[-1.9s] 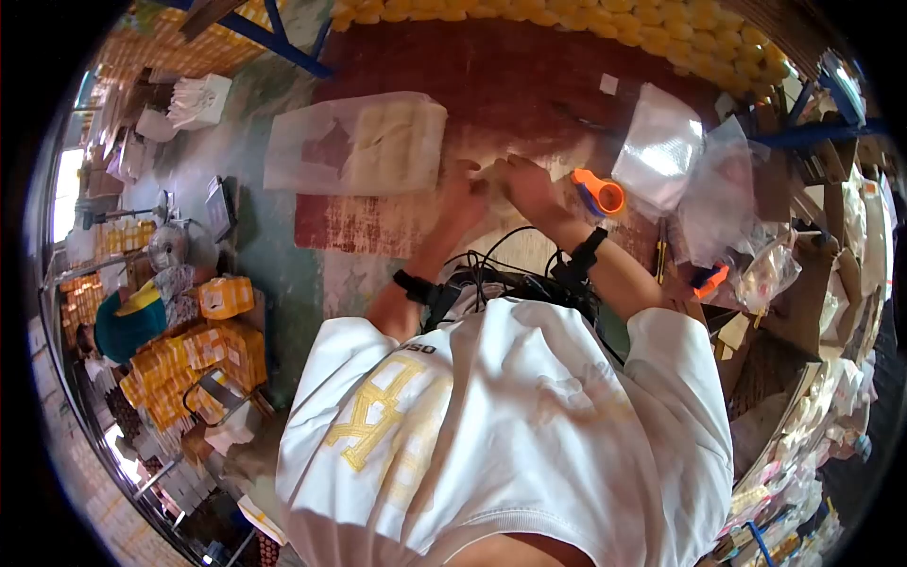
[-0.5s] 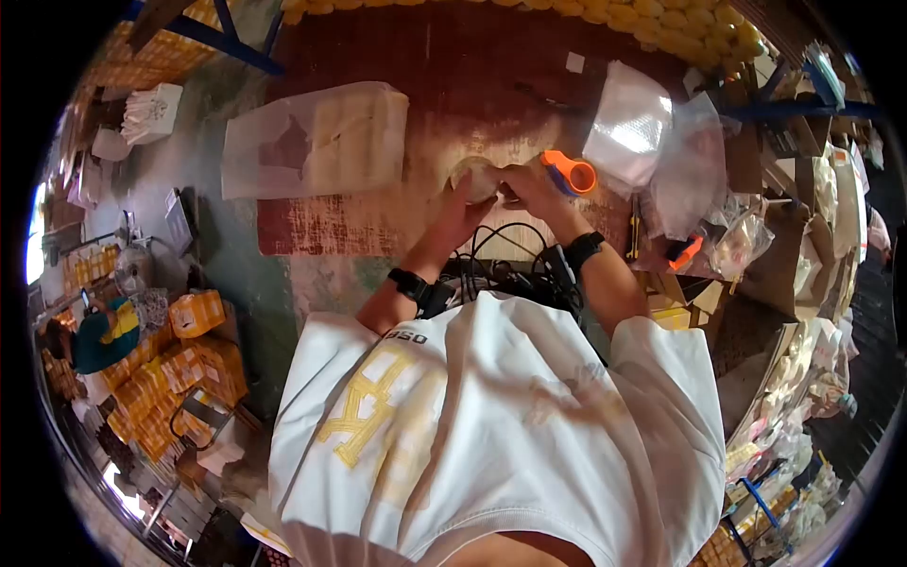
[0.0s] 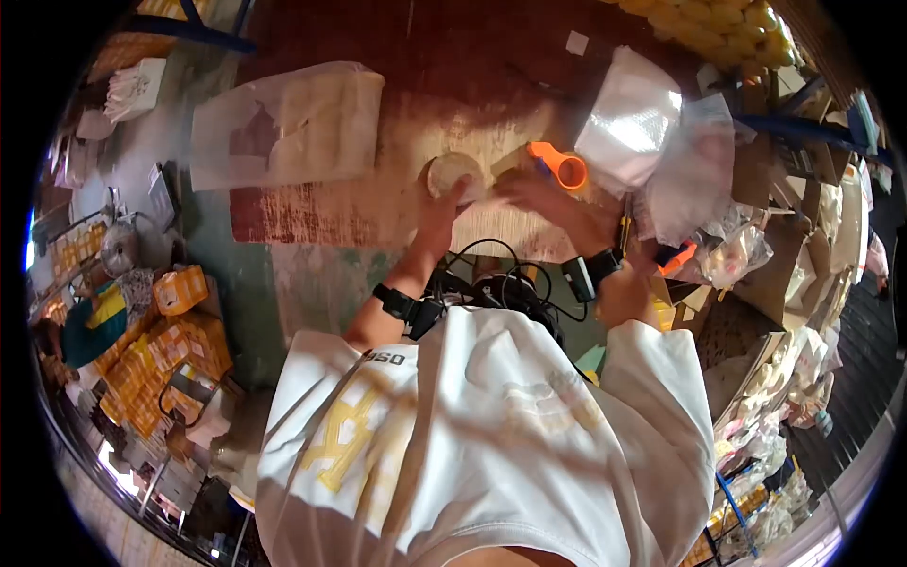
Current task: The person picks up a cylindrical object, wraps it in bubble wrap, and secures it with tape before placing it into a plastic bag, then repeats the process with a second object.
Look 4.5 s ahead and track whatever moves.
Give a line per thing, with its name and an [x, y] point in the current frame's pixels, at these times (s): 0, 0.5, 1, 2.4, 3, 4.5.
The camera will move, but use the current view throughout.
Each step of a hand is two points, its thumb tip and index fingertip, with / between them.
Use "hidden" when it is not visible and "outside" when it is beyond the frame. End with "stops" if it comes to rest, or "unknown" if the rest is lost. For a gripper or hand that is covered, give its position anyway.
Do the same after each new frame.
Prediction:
orange and blue tape dispenser: [558, 166] [548, 158] [487, 189] [497, 194] [485, 195] [447, 173]
bubble-wrapped cylinder package: [455, 177] [454, 173] [453, 178] [457, 167] [449, 157] [410, 173]
left hand: [465, 179]/[441, 161] [473, 178]/[440, 156] [499, 187]/[454, 155] [453, 154]/[455, 146] [442, 130]/[447, 121] [416, 160]/[416, 167]
right hand: [507, 190]/[502, 177] [542, 163]/[554, 170] [473, 185]/[524, 195] [490, 190]/[513, 207] [476, 184]/[493, 204] [431, 178]/[471, 170]

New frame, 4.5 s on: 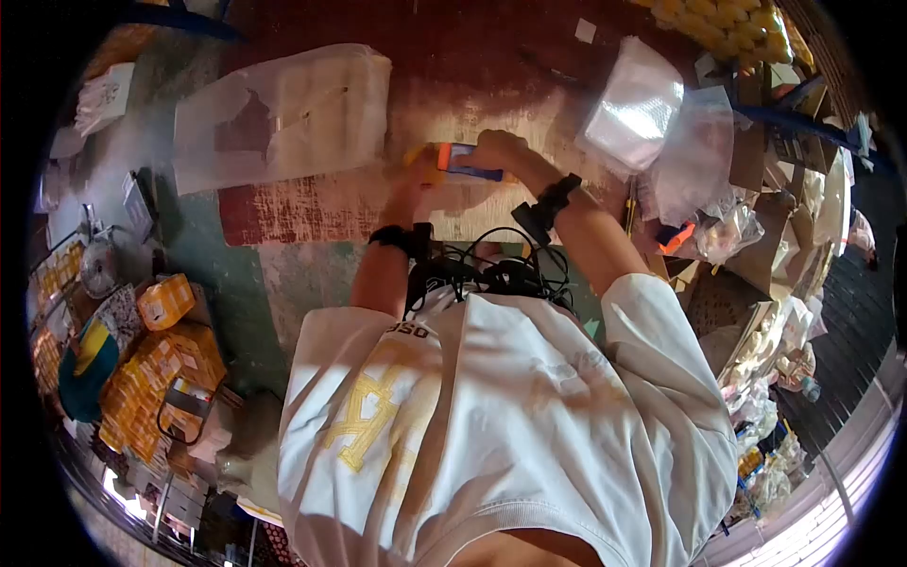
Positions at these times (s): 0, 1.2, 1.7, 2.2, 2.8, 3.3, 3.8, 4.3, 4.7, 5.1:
orange and blue tape dispenser: [471, 162] [561, 179] [571, 176] [525, 180] [488, 172] [471, 166] [524, 174] [551, 182] [588, 193] [538, 176]
bubble-wrapped cylinder package: [422, 162] [478, 158] [528, 157] [468, 153] [418, 162] [435, 172] [460, 173] [462, 174] [517, 169] [491, 159]
left hand: [431, 148]/[426, 155] [501, 178]/[517, 141] [530, 184]/[536, 127] [468, 173]/[467, 115] [413, 162]/[390, 134] [406, 162]/[393, 152] [459, 167]/[453, 137] [500, 197]/[508, 155] [540, 198]/[545, 153] [506, 187]/[506, 133]
right hand: [455, 167]/[491, 158] [558, 175]/[564, 187] [572, 170]/[573, 185] [525, 186]/[546, 192] [478, 182]/[505, 178] [458, 171]/[489, 162] [509, 173]/[536, 178] [544, 178]/[554, 185] [588, 194]/[587, 204] [540, 182]/[555, 189]

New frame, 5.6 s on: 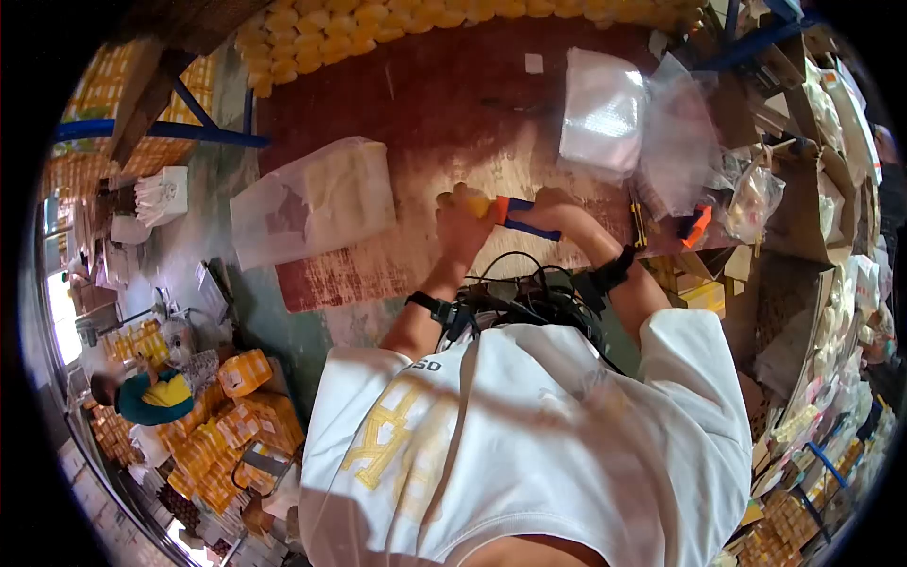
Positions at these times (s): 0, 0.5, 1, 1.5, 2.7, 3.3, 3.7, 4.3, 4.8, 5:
orange and blue tape dispenser: [524, 217] [551, 212] [560, 203] stops
bubble-wrapped cylinder package: [476, 208] [468, 213] [466, 209] [391, 34] hidden hidden hidden hidden hidden hidden
beige cylindrical container: hidden hidden hidden hidden [311, 199] [285, 229] [460, 206] [506, 241] [492, 243] [494, 233]
clear bubble wrap pouch: hidden hidden hidden hidden hidden [598, 103] [549, 158] [531, 171] [539, 185] [523, 190]
left hand: [498, 208]/[468, 190] [490, 222]/[467, 195] [438, 212]/[422, 193] [371, 176]/[375, 171] [321, 208]/[323, 215] [268, 239]/[291, 213] [451, 216]/[459, 209] [513, 252]/[496, 225] [505, 253]/[478, 217] [511, 232]/[486, 192]
right hand: [508, 219]/[541, 216] [550, 220]/[560, 222] [519, 229]/[507, 188] [393, 49]/[398, 49] [484, 96]/[486, 74] [598, 142]/[597, 142] [512, 150]/[516, 146] [534, 162]/[533, 169] [513, 206]/[512, 200] [517, 222]/[510, 218]

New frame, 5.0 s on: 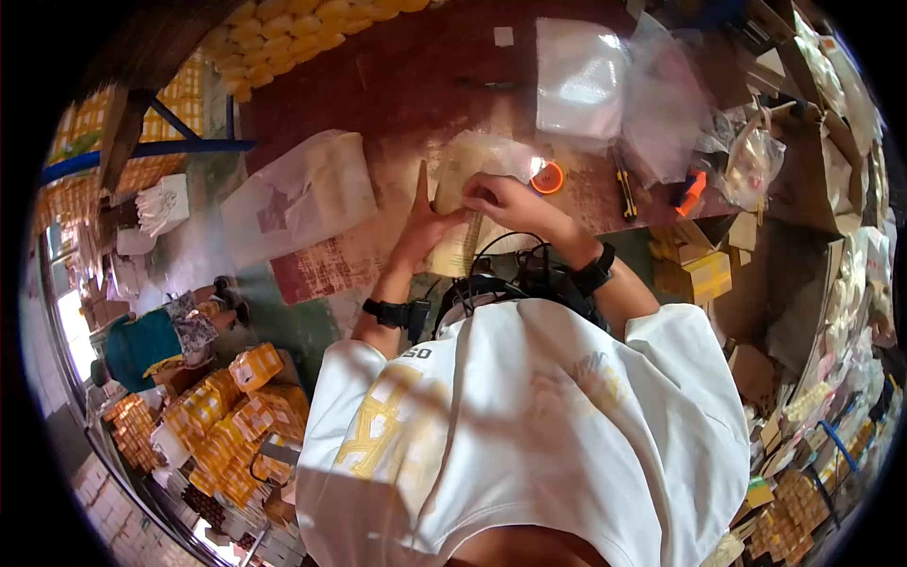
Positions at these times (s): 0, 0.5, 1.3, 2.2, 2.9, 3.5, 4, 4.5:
beige cylindrical container: [456, 213] [463, 214] [438, 221] [408, 243] [410, 209] [406, 219] [424, 219] [428, 187]
clear bubble wrap pouch: [482, 166] [479, 186] [446, 214] [410, 242] [411, 209] [405, 216] [419, 213] [429, 180]
left hand: [472, 210]/[446, 172] [451, 208]/[458, 194] [430, 214]/[435, 201] [384, 224]/[411, 218] [405, 215]/[398, 206] [366, 227]/[371, 215] [400, 211]/[419, 200] [420, 189]/[435, 184]
right hand: [475, 200]/[469, 196] [521, 148]/[482, 163] [437, 204]/[438, 213] [539, 181]/[546, 169] [436, 196]/[441, 189] [425, 177]/[424, 188] [433, 222]/[433, 219] [437, 168]/[448, 173]

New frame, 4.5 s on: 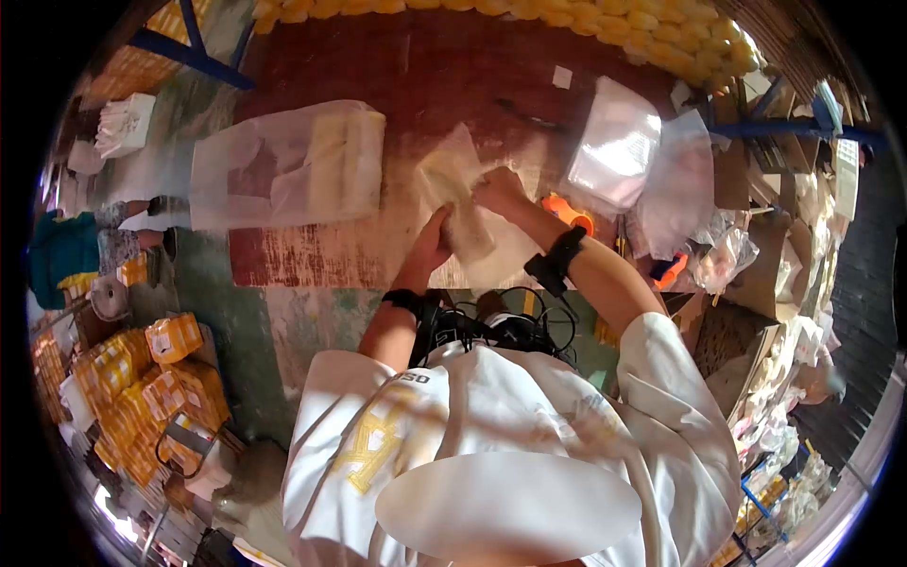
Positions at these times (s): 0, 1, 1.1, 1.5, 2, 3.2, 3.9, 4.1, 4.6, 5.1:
orange and blue tape dispenser: [568, 217] [568, 217] [568, 217] [568, 217] [568, 217] [491, 214] stops
beige cylindrical container: [456, 206] [472, 238] [471, 233] [452, 227] [470, 201] [440, 220] [445, 200] [431, 210] [433, 214] [450, 202]
clear bubble wrap pouch: [459, 198] [470, 244] [469, 242] [451, 236] [470, 201] [440, 220] [445, 200] [431, 210] [433, 214] [450, 202]
left hand: [449, 206]/[461, 204] [441, 245]/[439, 235] [445, 233]/[439, 217] [445, 224]/[426, 206] [485, 213]/[449, 178] [454, 242]/[450, 207] [462, 227]/[449, 195] [465, 227]/[438, 182] [456, 224]/[434, 184] [464, 226]/[448, 187]
right hand: [473, 189]/[483, 198] [503, 241]/[512, 236] [501, 236]/[516, 226] [465, 244]/[473, 220] [479, 254]/[488, 237] [481, 202]/[497, 232] stops

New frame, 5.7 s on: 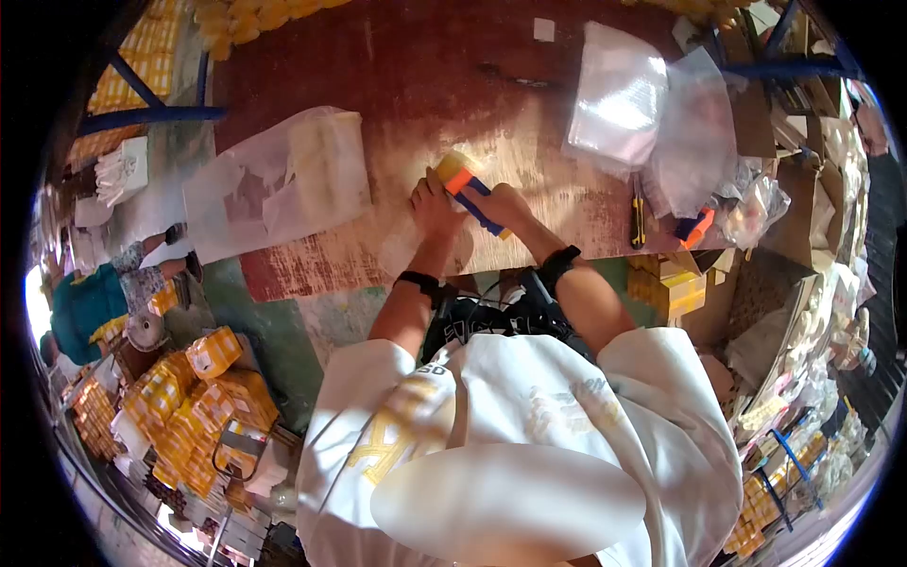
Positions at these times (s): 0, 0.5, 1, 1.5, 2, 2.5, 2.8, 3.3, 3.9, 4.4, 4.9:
orange and blue tape dispenser: [476, 200] [478, 206] [485, 210] [484, 192] [515, 192] [446, 200] [452, 203] [459, 210] [491, 202] [422, 199] [436, 195]
beige cylindrical container: [434, 203] [440, 189] [434, 174] [456, 176] [459, 150] [455, 164] [460, 163] [457, 155] [448, 153] stops
clear bubble wrap pouch: [434, 203] [440, 189] [434, 174] [456, 176] [459, 150] [455, 164] [460, 163] [457, 155] [448, 153] stops
left hand: [458, 202]/[427, 168] [458, 203]/[435, 175] [448, 197]/[428, 168] [463, 200]/[436, 175] [473, 164]/[447, 133] [437, 216]/[407, 199] [445, 215]/[417, 189] [453, 209]/[419, 182] [435, 196]/[413, 171] [428, 199]/[419, 196] [424, 207]/[419, 205]
right hand: [464, 192]/[490, 214] [466, 198]/[492, 222] [469, 203]/[496, 225] [477, 193]/[489, 200] [509, 183]/[518, 206] [432, 188]/[464, 207] [438, 189]/[465, 210] [448, 199]/[475, 222] [490, 187]/[498, 209] [412, 187]/[444, 210] [419, 182]/[451, 202]

